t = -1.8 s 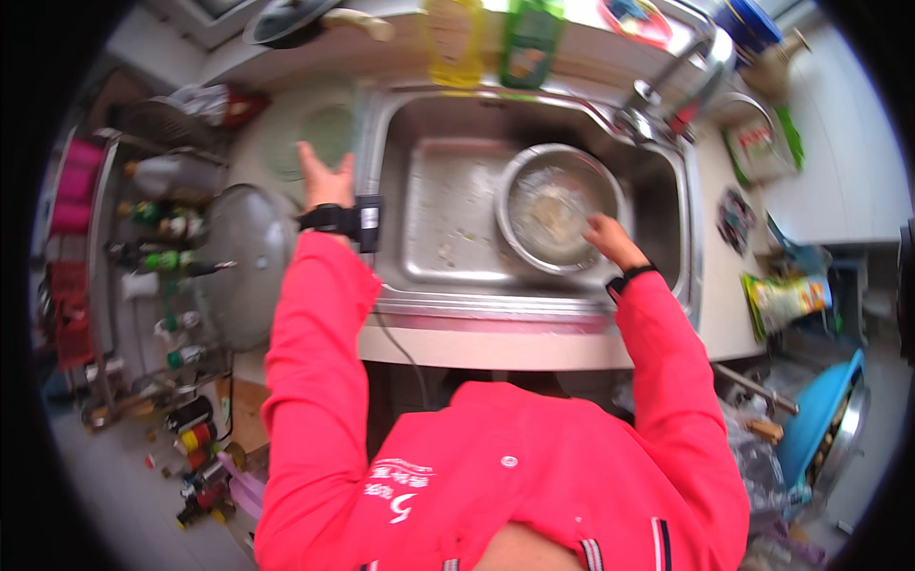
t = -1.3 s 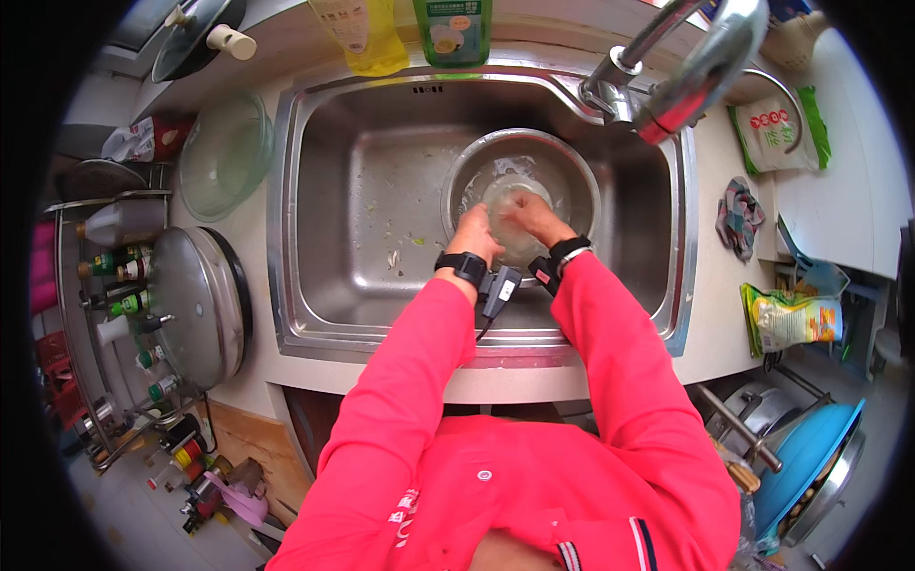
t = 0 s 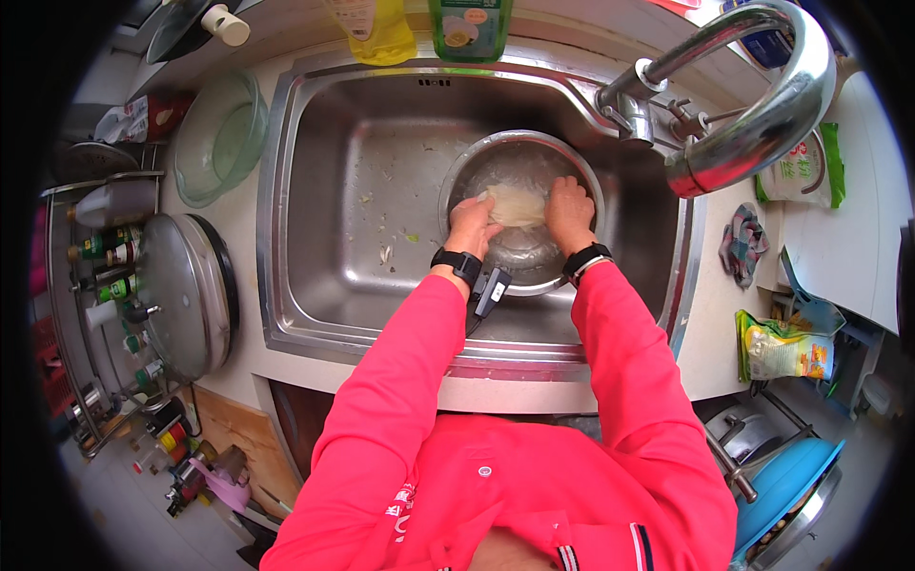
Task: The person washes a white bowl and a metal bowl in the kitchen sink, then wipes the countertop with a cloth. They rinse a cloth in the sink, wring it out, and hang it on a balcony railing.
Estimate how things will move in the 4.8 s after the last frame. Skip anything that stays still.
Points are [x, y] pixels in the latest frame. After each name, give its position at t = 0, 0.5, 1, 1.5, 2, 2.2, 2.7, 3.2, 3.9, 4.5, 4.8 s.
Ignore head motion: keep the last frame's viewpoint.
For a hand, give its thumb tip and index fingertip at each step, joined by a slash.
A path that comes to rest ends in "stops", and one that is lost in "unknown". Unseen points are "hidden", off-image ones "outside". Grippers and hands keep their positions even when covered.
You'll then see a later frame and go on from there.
thin off-white cloth: [516, 206] [522, 202] [509, 214] [519, 203] [522, 182] [518, 202] [531, 193] [516, 220] [521, 216] [521, 207] [500, 201]
left hand: [489, 200]/[489, 195] [490, 208]/[490, 204] [493, 220]/[490, 218] [488, 176]/[495, 180] [426, 137]/[425, 130] [477, 208]/[452, 186] [464, 164]/[467, 153] [477, 214]/[477, 204] [496, 188]/[496, 187] [495, 196]/[494, 182] [489, 253]/[490, 251]
right hand: [551, 196]/[557, 188] [561, 184]/[559, 168] [531, 220]/[531, 197] [544, 204]/[544, 192] [601, 209]/[597, 200] [557, 230]/[549, 224] [591, 192]/[586, 185] [534, 255]/[527, 245] [537, 183]/[542, 178] [548, 210]/[546, 203] [532, 216]/[530, 212]

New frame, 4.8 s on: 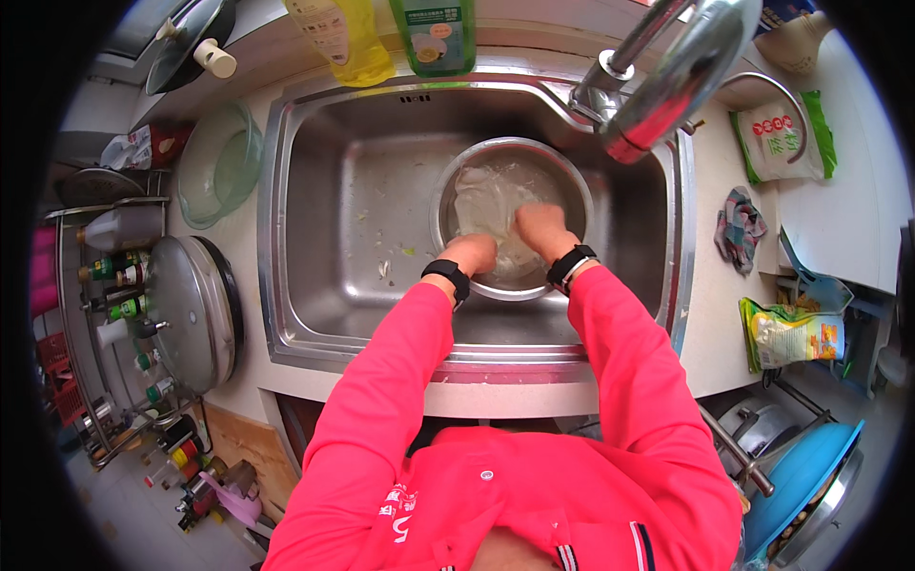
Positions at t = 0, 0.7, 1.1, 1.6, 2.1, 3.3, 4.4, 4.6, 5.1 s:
thin off-white cloth: [492, 210] [532, 186] [531, 189] [512, 183] [524, 161] [539, 216] [532, 221] [522, 212] [490, 188]
left hand: [485, 262]/[486, 260] [492, 183]/[485, 191] [495, 181]/[492, 165] [461, 139]/[461, 134] [474, 45]/[478, 37] [545, 194]/[545, 183] [532, 234]/[539, 197] [520, 202]/[501, 170] [478, 151]/[497, 157]
right hand: [525, 222]/[524, 219] [576, 170]/[572, 166] [577, 205]/[581, 188] [564, 187]/[572, 180] [587, 165]/[597, 149] [545, 245]/[553, 164] [537, 190]/[515, 186] [533, 184]/[508, 179] [497, 193]/[515, 139]

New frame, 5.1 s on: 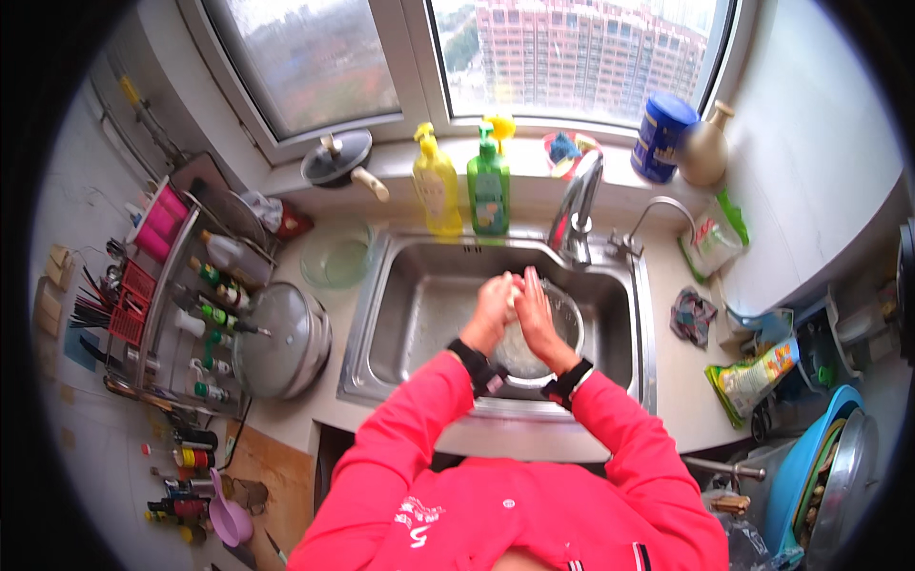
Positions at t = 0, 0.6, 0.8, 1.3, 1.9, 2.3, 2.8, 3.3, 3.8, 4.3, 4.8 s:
left hand: [508, 274]/[518, 279] [502, 266]/[516, 278] [508, 260]/[520, 289] [533, 273]/[536, 289] [525, 289]/[536, 306] [509, 277]/[527, 286] [501, 279]/[512, 298] [529, 292]/[538, 297] [528, 298]/[536, 304] [517, 317]/[503, 319] [513, 300]/[498, 310]
right hand: [516, 294]/[528, 270] [513, 282]/[514, 251] [518, 283]/[513, 261] [536, 263]/[513, 280] [536, 285]/[515, 304] [517, 307]/[519, 285] [523, 305]/[521, 283] [527, 291]/[521, 294] [528, 297]/[520, 299] [542, 311]/[539, 315] [551, 320]/[555, 311]

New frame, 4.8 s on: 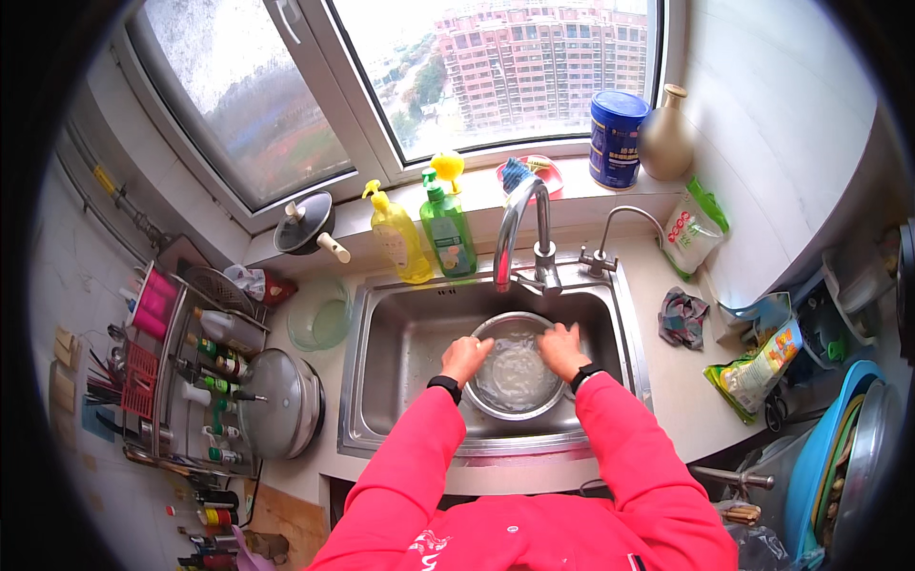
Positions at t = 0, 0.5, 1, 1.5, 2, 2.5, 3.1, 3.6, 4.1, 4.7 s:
thin off-white cloth: hidden [483, 336] [491, 335] [480, 345] [472, 359] [426, 341] [440, 355] [451, 340] [456, 358] [447, 345]
left hand: [491, 337]/[480, 348] [479, 333]/[484, 328] [461, 345]/[464, 345] [458, 337]/[468, 337] [432, 328]/[445, 321] [396, 310]/[410, 311] [422, 337]/[426, 318] [399, 336]/[403, 331] [400, 361]/[401, 355] [369, 345]/[371, 341]
right hand: [533, 351]/[537, 340] [493, 342]/[498, 345] [528, 321]/[527, 321] [497, 346]/[498, 340] [521, 358]/[522, 349] [527, 286]/[510, 287] [469, 314]/[466, 312] [475, 292]/[481, 286] [491, 277]/[511, 283] [522, 265]/[521, 262]

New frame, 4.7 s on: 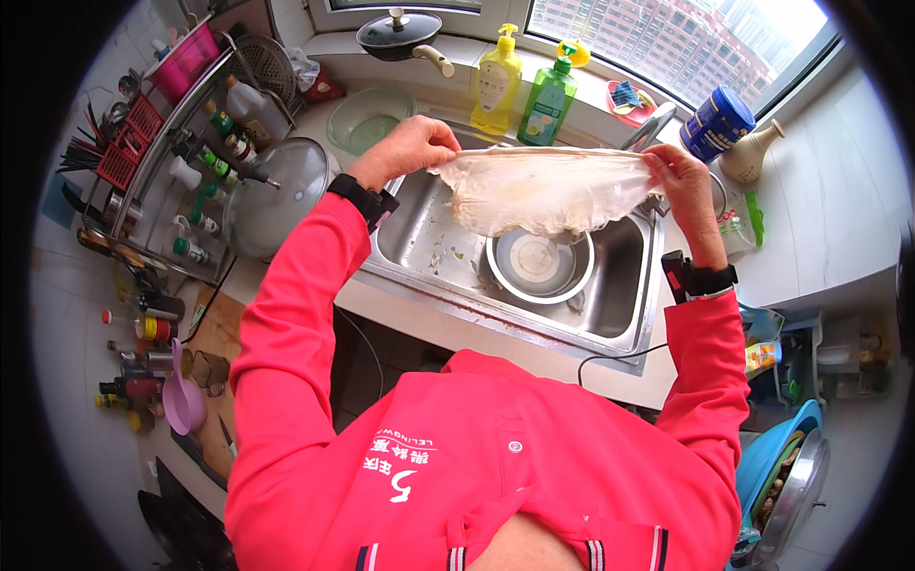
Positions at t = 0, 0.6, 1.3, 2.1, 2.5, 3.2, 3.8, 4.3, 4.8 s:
thin off-white cloth: [543, 188] [533, 204] [529, 172] [516, 171] [559, 201] [495, 406] [459, 488] [404, 506] [403, 554]
left hand: [456, 155]/[456, 153] [454, 155]/[455, 150] [460, 99]/[463, 103] [419, 147]/[407, 138] [428, 124]/[435, 117] [430, 328]/[439, 300] [409, 484]/[404, 480] [352, 503]/[330, 482] [380, 549]/[380, 543]
right hand: [645, 158]/[642, 156] [631, 204]/[630, 203] [641, 174]/[633, 169] [581, 183]/[578, 179] [690, 192]/[685, 181] [581, 404]/[572, 393] [501, 475]/[499, 468] [422, 512]/[421, 502] [383, 548]/[389, 541]

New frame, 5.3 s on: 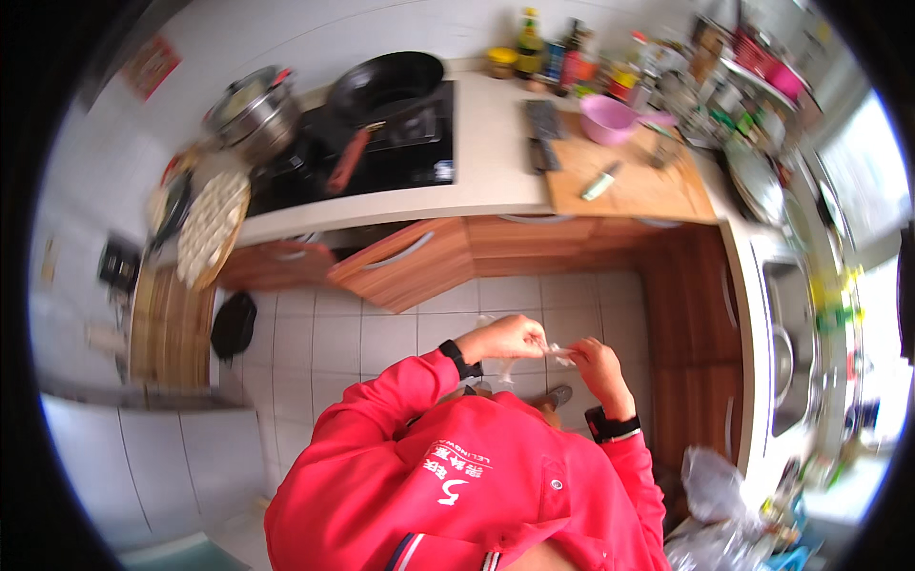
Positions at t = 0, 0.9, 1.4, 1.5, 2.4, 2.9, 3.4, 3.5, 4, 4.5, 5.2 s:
thin off-white cloth: [553, 353] [411, 359] [308, 430] [297, 443] outside outside [246, 567] [240, 567] [234, 562] [200, 545] [164, 521]
left hand: [540, 354]/[539, 349] [401, 525]/[404, 528] [443, 561]/[447, 561] [440, 562]/[444, 561] outside outside outside outside outside outside outside
right hand: [570, 353]/[571, 352] [415, 344]/[419, 335] [288, 428]/[295, 426] [278, 437]/[283, 435] outside outside [236, 567]/[238, 564] [228, 566]/[231, 564] [209, 543]/[212, 541] [188, 525]/[193, 525] [154, 509]/[156, 509]

